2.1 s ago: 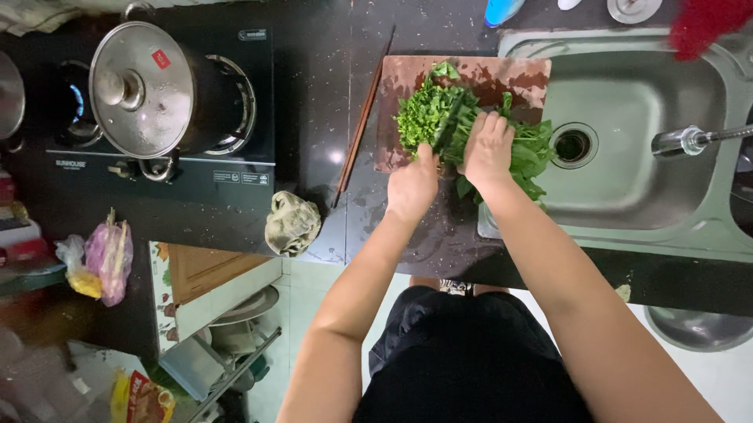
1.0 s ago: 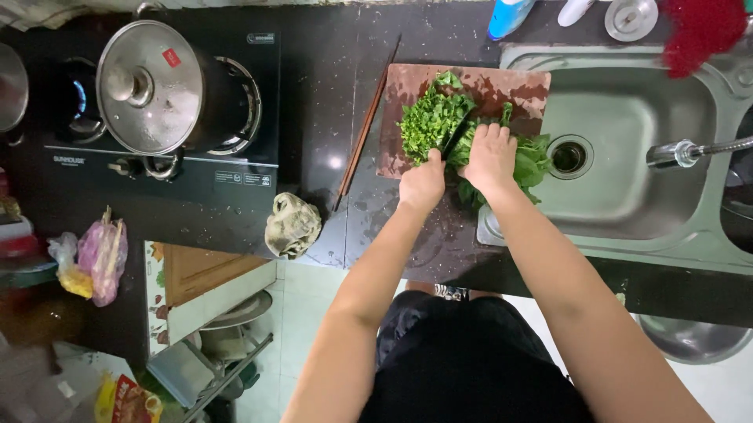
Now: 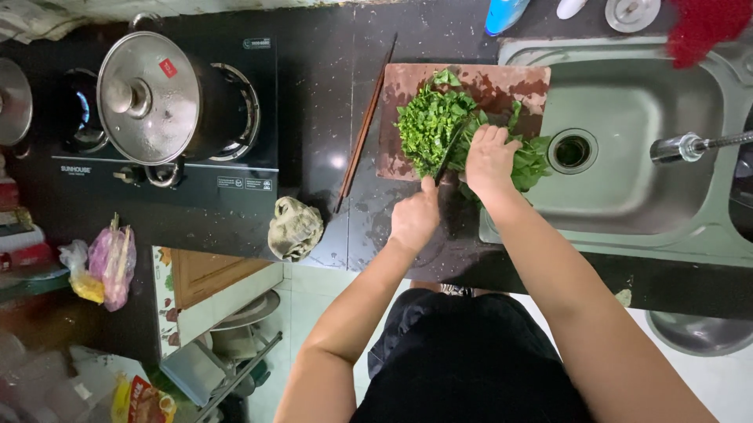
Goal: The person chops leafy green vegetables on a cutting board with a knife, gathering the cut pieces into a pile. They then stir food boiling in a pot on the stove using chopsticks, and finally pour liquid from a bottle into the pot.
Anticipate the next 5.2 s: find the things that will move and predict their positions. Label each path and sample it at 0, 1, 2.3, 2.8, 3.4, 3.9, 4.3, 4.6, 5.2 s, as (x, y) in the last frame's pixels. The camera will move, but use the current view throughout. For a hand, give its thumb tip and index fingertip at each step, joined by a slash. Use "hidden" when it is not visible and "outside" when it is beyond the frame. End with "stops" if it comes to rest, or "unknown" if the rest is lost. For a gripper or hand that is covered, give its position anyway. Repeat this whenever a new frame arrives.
black-bladed kitchen knife: (448, 155) (454, 154) (459, 134) (453, 151) (476, 125) (465, 146) (460, 151) (477, 131) (465, 129)
left hand: (435, 193)/(426, 191) (442, 188)/(432, 183) (442, 171)/(436, 162) (432, 187)/(431, 178) (452, 157)/(451, 152) (445, 180)/(434, 178) (447, 172)/(438, 171) (461, 159)/(452, 158) (449, 163)/(440, 162)
right hand: (480, 155)/(490, 127) (477, 157)/(491, 128) (467, 173)/(487, 110) (485, 155)/(491, 125) (483, 161)/(490, 131) (487, 159)/(498, 134) (480, 168)/(493, 143) (480, 168)/(498, 132) (474, 165)/(508, 114)

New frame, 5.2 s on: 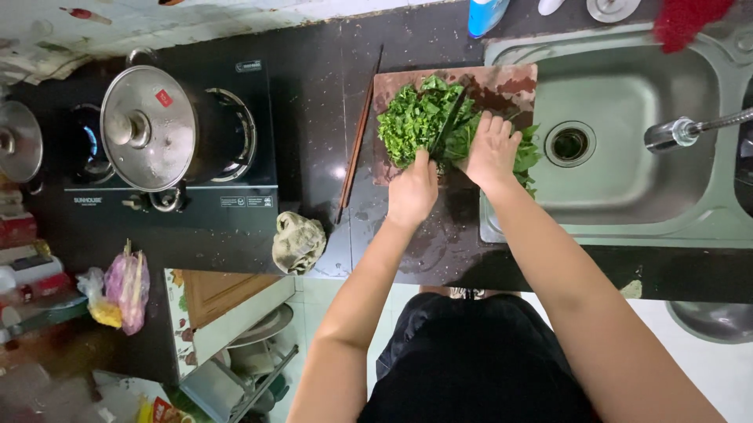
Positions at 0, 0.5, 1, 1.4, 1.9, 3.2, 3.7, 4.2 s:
black-bladed kitchen knife: (446, 129) (449, 147) (456, 134) (456, 139) (456, 155) (461, 157) (468, 136) (459, 134)
left hand: (434, 164)/(425, 163) (430, 190)/(427, 185) (444, 171)/(441, 165) (447, 171)/(438, 172) (443, 187)/(438, 183) (441, 195)/(439, 189) (457, 167)/(454, 162) (451, 164)/(441, 164)
right hand: (462, 165)/(490, 113) (477, 151)/(485, 121) (475, 151)/(483, 127) (476, 153)/(484, 127) (478, 154)/(483, 128) (487, 158)/(489, 138) (485, 163)/(486, 141) (477, 164)/(484, 135)

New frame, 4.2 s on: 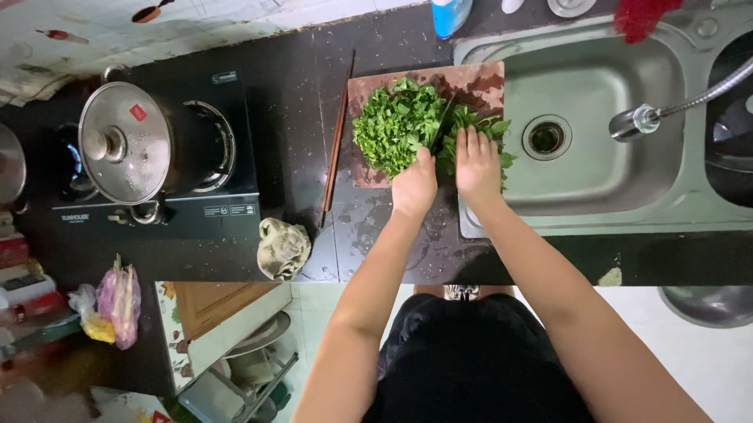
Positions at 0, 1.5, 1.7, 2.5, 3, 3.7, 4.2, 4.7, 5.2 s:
black-bladed kitchen knife: (440, 130) (452, 147) (457, 141) (452, 163) (459, 141) (457, 136) (457, 161) (468, 144) (458, 141)
left hand: (433, 159)/(424, 160) (437, 183)/(433, 178) (442, 173)/(438, 162) (441, 191)/(434, 187) (453, 165)/(442, 165) (449, 164)/(437, 165) (446, 189)/(436, 188) (456, 169)/(446, 168) (447, 171)/(436, 170)
right hand: (459, 159)/(464, 130) (463, 159)/(467, 144) (464, 161)/(466, 144) (477, 160)/(472, 150) (465, 190)/(474, 155) (475, 156)/(475, 141) (479, 160)/(478, 152) (471, 175)/(475, 156) (479, 166)/(473, 149)

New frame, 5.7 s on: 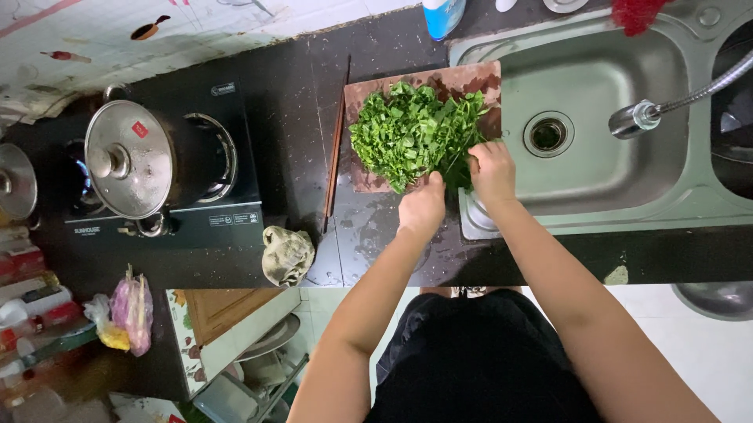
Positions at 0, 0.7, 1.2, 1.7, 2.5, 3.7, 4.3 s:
black-bladed kitchen knife: (453, 157) (456, 139) (454, 144) (467, 143) (459, 165) (476, 151) (474, 162)
left hand: (443, 186)/(434, 186) (448, 162)/(437, 162) (446, 171)/(433, 174) (455, 170)/(446, 169) (450, 190)/(439, 188) (465, 177)/(453, 175) (462, 189)/(452, 188)
right hand: (472, 159)/(472, 153) (471, 177)/(471, 154) (474, 160)/(475, 148) (475, 162)/(472, 155) (482, 159)/(480, 155) (483, 165)/(485, 161) (488, 158)/(490, 155)

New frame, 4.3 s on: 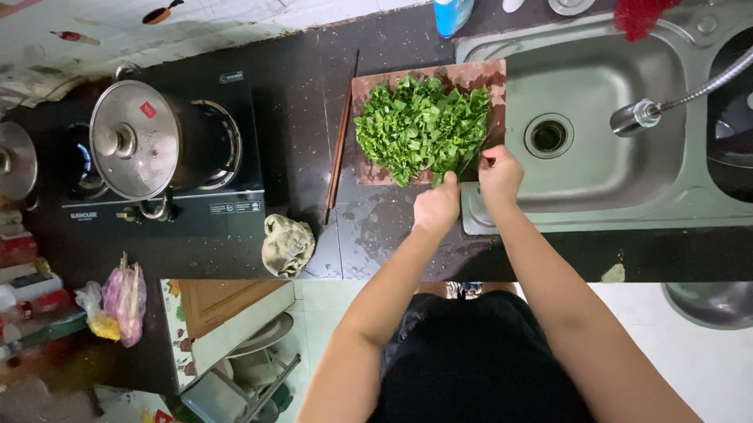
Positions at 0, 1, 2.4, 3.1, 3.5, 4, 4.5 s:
black-bladed kitchen knife: (469, 159) (463, 179) (430, 156) (400, 179) (390, 170) (401, 177) (382, 214)
leafy green vegetables: (422, 128) (421, 134) (409, 150) (409, 150) (409, 150) (417, 142) (418, 147)
left hand: (458, 185)/(448, 184) (447, 204)/(441, 198) (422, 191)/(414, 167) (401, 205)/(399, 195) (381, 217)/(372, 198) (382, 213)/(384, 199) (369, 252)/(362, 235)
right hand: (484, 155)/(485, 152) (485, 177)/(494, 170) (466, 174)/(445, 129) (474, 126)/(459, 130) (463, 139)/(469, 135) (422, 179)/(431, 155) (467, 142)/(467, 141)

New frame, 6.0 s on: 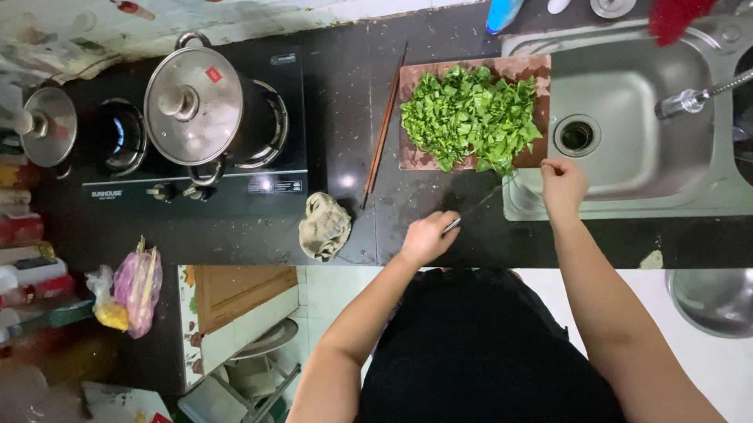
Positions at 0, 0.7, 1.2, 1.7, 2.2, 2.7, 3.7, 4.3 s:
black-bladed kitchen knife: (475, 207) (450, 191) (412, 211) (413, 217) (427, 223) (430, 210) stops
pair of long brown wooden chopsticks: (384, 129) (384, 129) (384, 129) (384, 129) (384, 129) (383, 127) (372, 136) (439, 153)
left hand: (456, 229)/(455, 217) (439, 210)/(438, 198) (399, 242)/(406, 229) (401, 241)/(412, 227) (424, 256)/(425, 242) (398, 200)/(385, 192) (383, 184)/(371, 187) (419, 211)/(419, 208)
right hand: (545, 165)/(545, 162) (537, 175)/(538, 169) (530, 180)/(532, 178) (524, 183)/(525, 178) (551, 172)/(552, 157) (565, 198)/(560, 181) (476, 190)/(468, 176) (468, 181)/(453, 174)

